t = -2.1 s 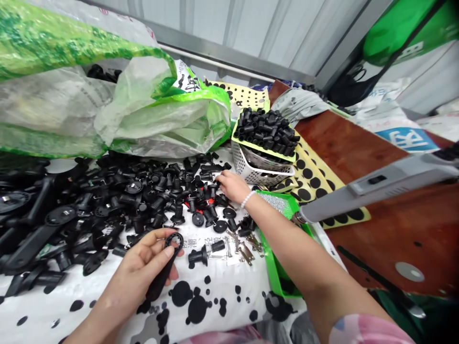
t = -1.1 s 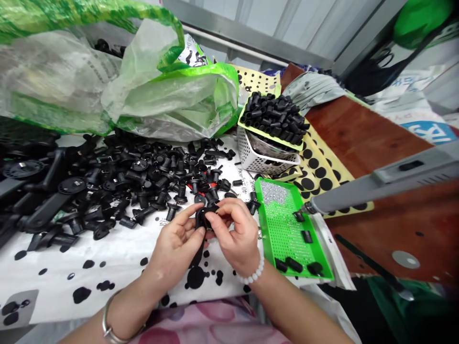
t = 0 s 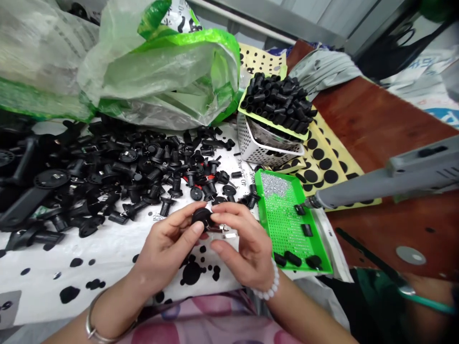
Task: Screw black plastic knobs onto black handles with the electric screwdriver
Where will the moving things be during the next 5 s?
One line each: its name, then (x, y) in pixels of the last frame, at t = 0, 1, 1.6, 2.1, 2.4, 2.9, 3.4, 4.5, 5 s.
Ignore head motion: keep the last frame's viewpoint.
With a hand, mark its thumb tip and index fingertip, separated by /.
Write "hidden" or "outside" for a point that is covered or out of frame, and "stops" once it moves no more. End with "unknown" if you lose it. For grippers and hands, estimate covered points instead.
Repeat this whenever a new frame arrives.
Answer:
gray electric screwdriver: (398, 179) (428, 147) (374, 182) (356, 182) (354, 182) (354, 183) outside (439, 231) (433, 228)
black plastic handle: (196, 234) (215, 252) (253, 268) (249, 263) (246, 263) (248, 261) (251, 259) stops
round black plastic cap: (202, 218) (226, 229) (262, 252) (257, 247) (255, 245) (256, 243) (259, 240) stops
left hand: (203, 223)/(207, 204) (227, 228)/(223, 217) (268, 251)/(261, 247) (263, 246)/(255, 242) (261, 245)/(253, 241) (264, 245)/(252, 238) (268, 244)/(257, 236) (267, 244)/(262, 240) (267, 243)/(262, 240)
right hand: (214, 238)/(215, 215) (337, 165)/outside (328, 177)/(327, 173) (317, 186)/(317, 177) (315, 186)/(317, 177) (316, 186)/(319, 178) (390, 214)/(365, 191) (360, 237)/(336, 206) (363, 236)/(333, 205)

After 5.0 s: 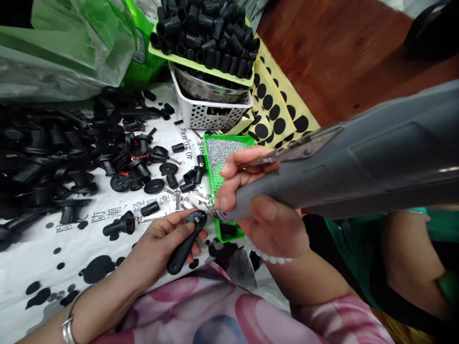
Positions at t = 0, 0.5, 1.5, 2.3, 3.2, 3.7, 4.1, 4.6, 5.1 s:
gray electric screwdriver: (341, 162) (352, 166) hidden (317, 124) (283, 133) (359, 156) (333, 176) (326, 183) (323, 182)
left hand: (202, 222)/(204, 217) (201, 221)/(202, 213) (202, 220)/(203, 218) (198, 221)/(196, 213) (196, 222)/(198, 214) (200, 222)/(199, 208) (202, 222)/(201, 210) stops
right hand: (255, 199)/(240, 160) (268, 204)/(250, 161) unknown

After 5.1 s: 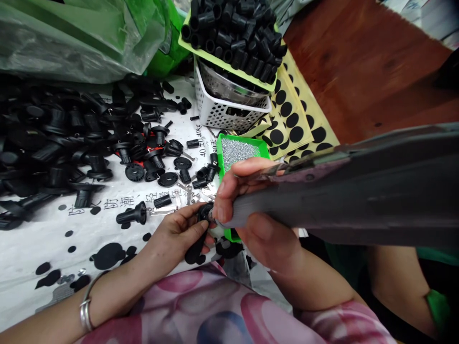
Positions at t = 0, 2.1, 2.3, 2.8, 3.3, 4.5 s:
gray electric screwdriver: (341, 194) hidden (376, 87) stops
round black plastic cap: hidden hidden hidden hidden (200, 176) (217, 165)
left hand: (222, 225)/(215, 208) (135, 186)/(135, 166) (117, 190)/(117, 169) (46, 179)/(41, 160) (99, 166)/(94, 150) (176, 131)/(165, 114)

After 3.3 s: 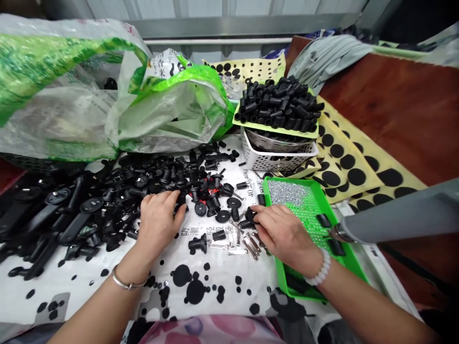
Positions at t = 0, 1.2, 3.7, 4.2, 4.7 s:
gray electric screwdriver: (412, 215) (412, 215) (444, 147) (379, 178) (361, 179)
black plastic handle: hidden (216, 179) (244, 257) (258, 276) (255, 273)
round black plastic cap: (251, 216) (268, 211) (252, 238) (271, 258) (268, 256)
left hand: (184, 203)/(182, 192) (233, 180)/(224, 167) (254, 237)/(256, 233) (275, 259)/(271, 254) (272, 255)/(267, 252)
right hand: (261, 222)/(256, 225) (273, 224)/(265, 213) (373, 168)/(451, 122) (336, 183)/(339, 174) (320, 184)/(328, 175)

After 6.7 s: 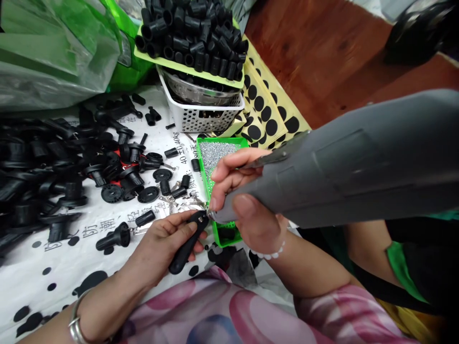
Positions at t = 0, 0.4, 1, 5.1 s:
gray electric screwdriver: hidden (347, 190) (330, 149) (335, 131)
left hand: (204, 222)/(204, 218) (202, 220)/(203, 218) (205, 221)/(198, 216) (129, 136)/(130, 125)

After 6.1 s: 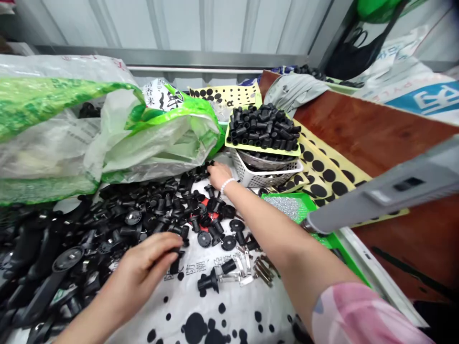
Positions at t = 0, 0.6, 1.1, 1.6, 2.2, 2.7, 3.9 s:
black plastic handle: (209, 165) (207, 244) (190, 288) (183, 290) (186, 283) (194, 273) (189, 282)
black plastic knob: hidden hidden hidden hidden (232, 232) (219, 254) (214, 272)
left hand: (176, 255)/(183, 246) (194, 257)/(184, 228) (200, 275)/(189, 253) (189, 275)/(187, 255) (191, 269)/(187, 251) (204, 271)/(202, 258) (207, 274)/(205, 271)
right hand: (204, 174)/(207, 169) (208, 256)/(207, 249) (234, 245)/(230, 233) (220, 222)/(214, 219) (226, 233)/(228, 230) (226, 257)/(222, 234) (219, 284)/(214, 253)

